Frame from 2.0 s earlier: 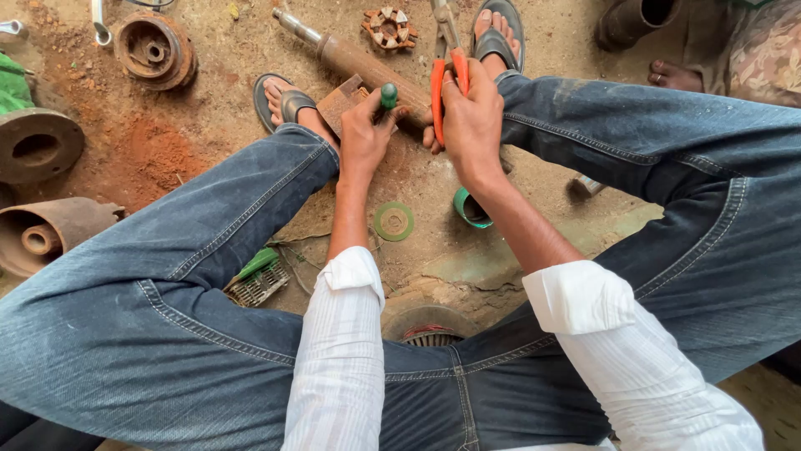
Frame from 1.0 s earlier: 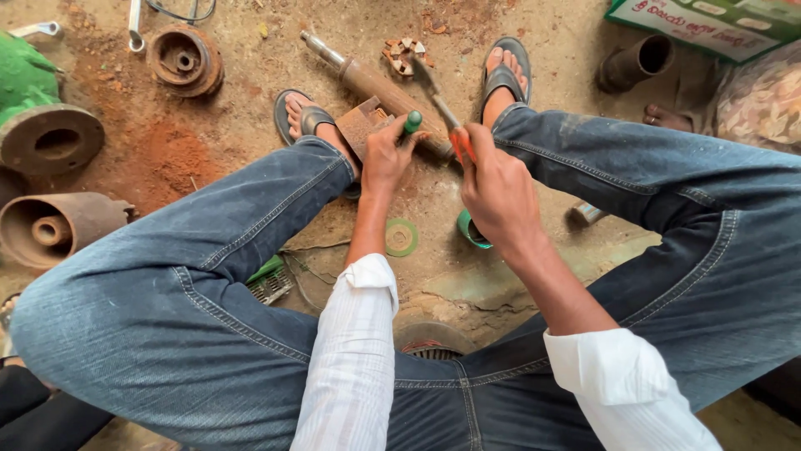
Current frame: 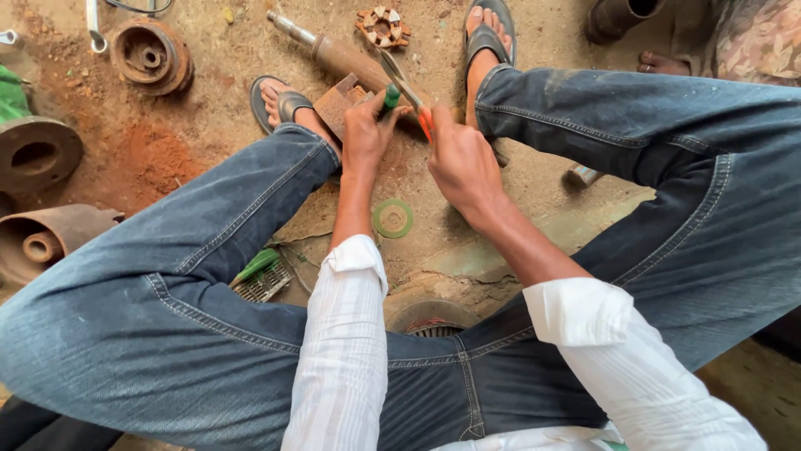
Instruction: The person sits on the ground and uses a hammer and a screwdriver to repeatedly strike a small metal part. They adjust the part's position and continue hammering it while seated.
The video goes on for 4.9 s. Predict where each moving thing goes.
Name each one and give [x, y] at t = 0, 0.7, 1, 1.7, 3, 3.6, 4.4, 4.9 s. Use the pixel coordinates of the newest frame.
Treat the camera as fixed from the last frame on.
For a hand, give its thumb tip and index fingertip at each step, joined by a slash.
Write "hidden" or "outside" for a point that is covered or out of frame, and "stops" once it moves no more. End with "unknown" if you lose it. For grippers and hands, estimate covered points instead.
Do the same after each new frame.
orange-handled metal snips: [411, 98] [417, 88] [415, 99] [406, 99] [466, 70] [402, 42] [396, 141] [416, 105]
green-handled screwdriver: [388, 101] [398, 98] [399, 103] [394, 105] [425, 124] stops
rusty slotted cylindrical metal part: [340, 105] [340, 105] [340, 105] [340, 105] [377, 140] [382, 167] [382, 167] hidden
left hand: [408, 102]/[406, 89] [406, 101]/[405, 83] [405, 104]/[407, 85] [405, 104]/[403, 90] [391, 109]/[369, 81] outside outside [390, 433]/[376, 420]
right hand: [435, 123]/[433, 112] [434, 125]/[437, 117] [433, 123]/[436, 111] [433, 130]/[428, 112] [466, 77]/[462, 70] [398, 60]/[385, 55] [396, 155]/[377, 142] [411, 125]/[406, 117]

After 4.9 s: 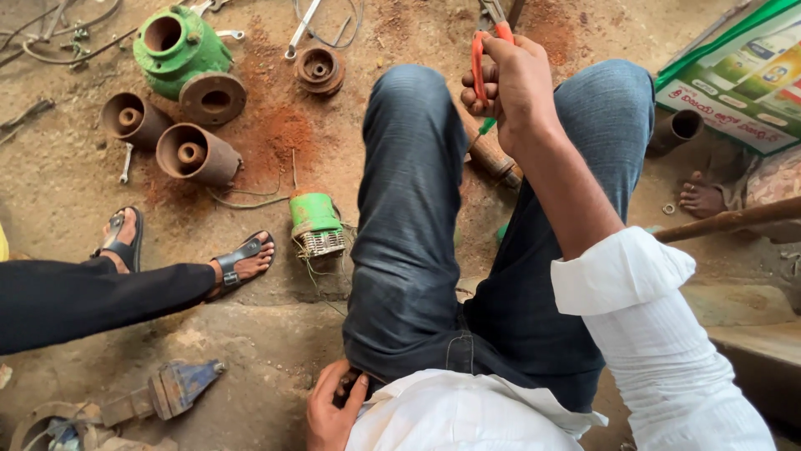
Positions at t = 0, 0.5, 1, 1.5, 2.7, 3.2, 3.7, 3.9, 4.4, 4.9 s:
orange-handled metal snips: [492, 31] [501, 11] [506, 11] [474, 70] hidden hidden [534, 42] [547, 24] [600, 81] [619, 102]
smartphone with lined screen: hidden hidden [361, 374] [356, 391] [287, 407] [296, 353] [297, 304] [292, 284] [143, 164] [23, 203]
left hand: [363, 378]/[354, 363] [373, 365]/[372, 352] [345, 366]/[342, 366] [353, 392]/[337, 365] [267, 439]/[312, 390] [263, 380]/[330, 326] [258, 331]/[332, 278] [245, 305]/[329, 249] [78, 181]/[167, 115] outside/[43, 151]
right hand: [488, 36]/[483, 45] [493, 23]/[489, 28] [496, 24]/[493, 31] [491, 40]/[479, 56] unknown

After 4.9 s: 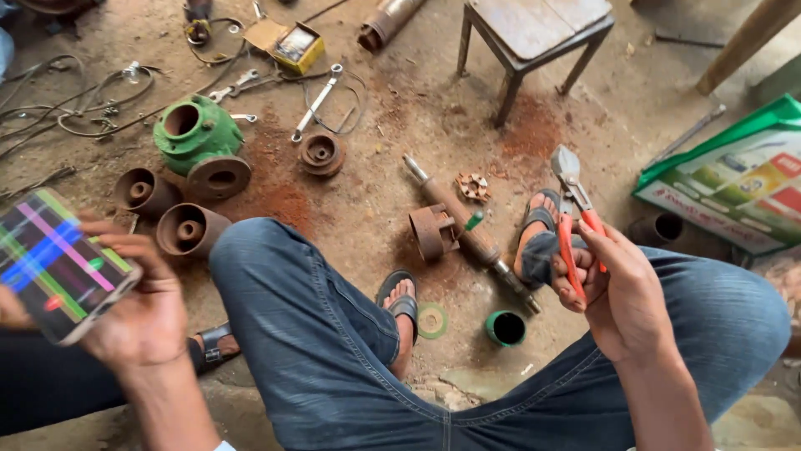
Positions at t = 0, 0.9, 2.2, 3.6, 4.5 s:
orange-handled metal snips: [577, 210] [579, 191] [504, 152] [518, 184] [517, 187]
green-handled screwdriver: [472, 223] [472, 223] [471, 205] [467, 225] [456, 207]
rusty slotted cylindrical metal part: [434, 232] [434, 232] [434, 232] [432, 214] [416, 207]
left hand: [28, 268]/[82, 222] [44, 192]/[81, 169] [473, 220]/[470, 198] [468, 233]/[469, 220] [466, 218]/[457, 208]
right hand: [592, 226]/[568, 226] [591, 211]/[570, 213] [504, 163]/[502, 166] [512, 183]/[507, 190] [511, 187]/[507, 193]

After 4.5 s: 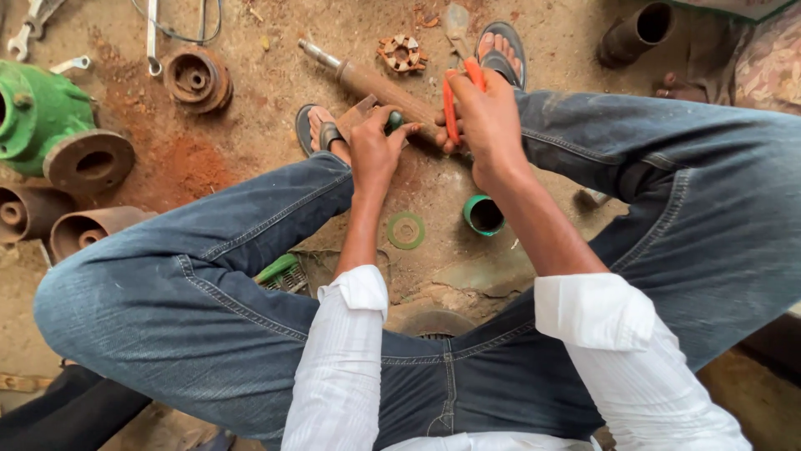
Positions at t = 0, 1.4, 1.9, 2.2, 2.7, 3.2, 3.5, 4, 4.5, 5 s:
orange-handled metal snips: [462, 69] [450, 66] [434, 50] [431, 58] [421, 65] [414, 114] [417, 120] [410, 93] [411, 82] [409, 113]
green-handled screwdriver: [393, 121] [396, 116] [398, 106] [396, 111] [402, 113] stops
left hand: [414, 124]/[397, 114] [408, 119]/[407, 111] [412, 109]/[408, 102] [412, 114]/[405, 105] [413, 117]/[410, 108] [412, 117]/[411, 104] [413, 120]/[412, 102] [415, 129]/[413, 114] [408, 126]/[406, 110] [407, 125]/[408, 109]
right hand: [453, 73]/[452, 81] [440, 77]/[441, 89] [429, 84]/[433, 84] [424, 90]/[431, 86] [414, 109]/[432, 74] [423, 143]/[429, 122] [420, 138]/[430, 121] [417, 137]/[427, 113] [414, 129]/[424, 99] [416, 138]/[423, 111]

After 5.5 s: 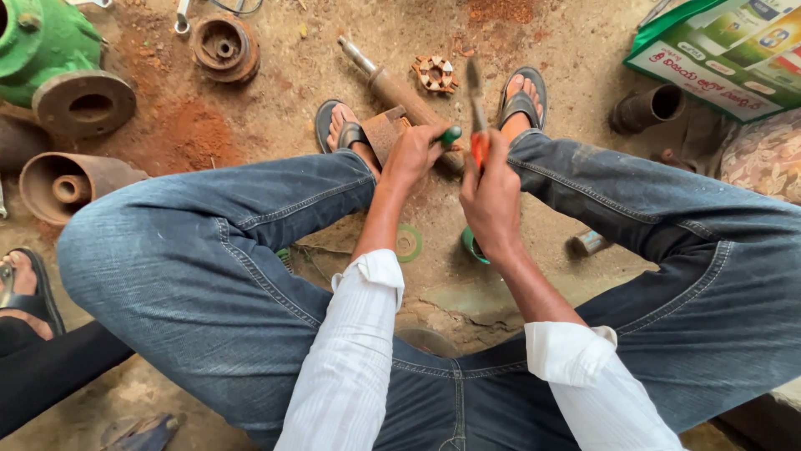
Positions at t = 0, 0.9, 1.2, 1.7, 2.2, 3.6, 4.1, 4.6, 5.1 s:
orange-handled metal snips: [478, 119] [510, 108] [513, 112] [523, 110] [526, 113] [518, 122] [505, 121] [454, 138] [469, 124]
green-handled screwdriver: [447, 138] [419, 163] [393, 169] [445, 132] [413, 129] [418, 130] [433, 135] stops
left hand: [450, 146]/[454, 134] [421, 166]/[428, 146] [392, 172]/[393, 158] [447, 135]/[452, 118] [421, 133]/[417, 115] [422, 137]/[428, 121] [431, 141]/[441, 118] [435, 138]/[442, 131] [439, 139]/[444, 124]
right hand: [468, 159]/[483, 137] [481, 139]/[504, 120] [485, 139]/[504, 125] [491, 136]/[513, 119] [494, 138]/[512, 126] [490, 141]/[507, 127] [481, 143]/[502, 121] [460, 168]/[466, 150] [463, 165]/[477, 139]

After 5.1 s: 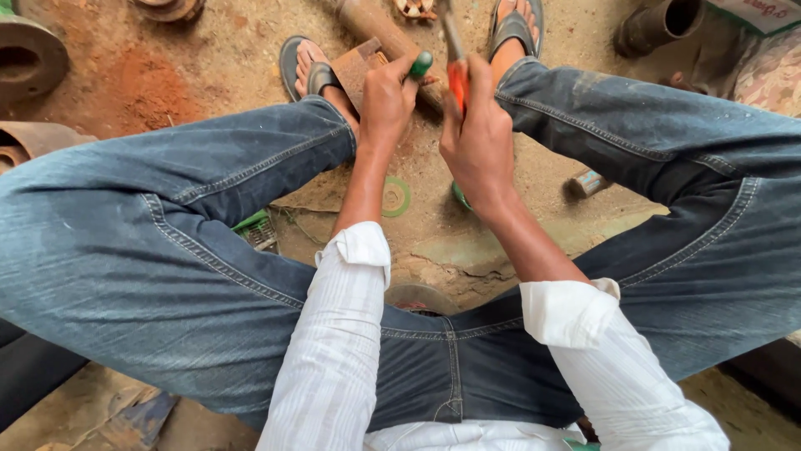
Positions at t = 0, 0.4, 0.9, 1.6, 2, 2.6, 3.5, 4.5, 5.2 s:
orange-handled metal snips: [453, 50] [454, 56] [457, 61] [438, 53] [452, 46] [444, 63] [497, 38] [508, 40] [504, 42]
green-handled screwdriver: [418, 68] [422, 68] [419, 75] [418, 76] [418, 80] [415, 81] [401, 102] [393, 123] hidden
left hand: [421, 73]/[426, 54] [424, 73]/[426, 60] [427, 72]/[426, 56] [424, 79]/[426, 61] [422, 85]/[424, 67] [426, 84]/[423, 66] [412, 90]/[408, 97] [387, 129]/[373, 140] [414, 126]/[401, 134]
right hand: [448, 102]/[464, 69] [449, 106]/[464, 66] [453, 104]/[470, 66] [443, 112]/[456, 73] [448, 105]/[462, 65] [448, 106]/[459, 79] [474, 71]/[496, 44] [482, 74]/[506, 47] [481, 69]/[504, 43]

